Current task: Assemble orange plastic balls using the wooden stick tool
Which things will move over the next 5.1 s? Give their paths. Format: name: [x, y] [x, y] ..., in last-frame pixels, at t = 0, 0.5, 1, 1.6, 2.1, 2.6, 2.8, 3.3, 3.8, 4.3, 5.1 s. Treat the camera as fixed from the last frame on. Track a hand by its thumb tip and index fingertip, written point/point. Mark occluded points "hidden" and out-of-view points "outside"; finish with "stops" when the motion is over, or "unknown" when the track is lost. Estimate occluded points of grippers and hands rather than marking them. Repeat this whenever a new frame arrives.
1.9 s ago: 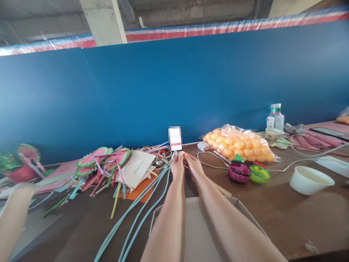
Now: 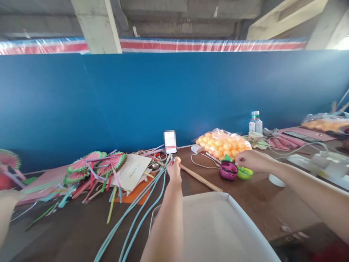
left hand: [178, 158]/[179, 159] [179, 157]/[179, 159] [179, 157]/[179, 159] [180, 157]/[180, 159] [180, 158]/[180, 158] [180, 157]/[180, 159] [180, 157]/[180, 159] [180, 157]/[181, 159] [181, 157]/[181, 159] [176, 156]/[170, 156] [175, 153]/[169, 154]

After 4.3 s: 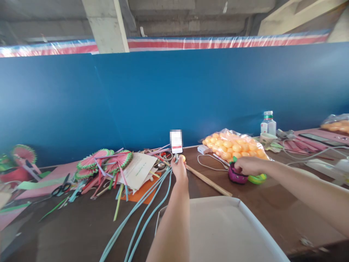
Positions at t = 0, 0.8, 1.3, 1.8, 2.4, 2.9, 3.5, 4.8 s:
left hand: [182, 156]/[175, 156] [181, 153]/[175, 154] [184, 154]/[184, 154] [182, 155]/[183, 159] [187, 157]/[187, 158] [187, 157]/[186, 158] [187, 157]/[178, 149] [185, 153]/[183, 152]
right hand: [246, 174]/[244, 176] [242, 167]/[241, 170] [212, 158]/[214, 159] [186, 159]/[187, 159] [186, 159]/[187, 160] [185, 158]/[187, 159] [189, 157]/[192, 157] [190, 154]/[188, 154]

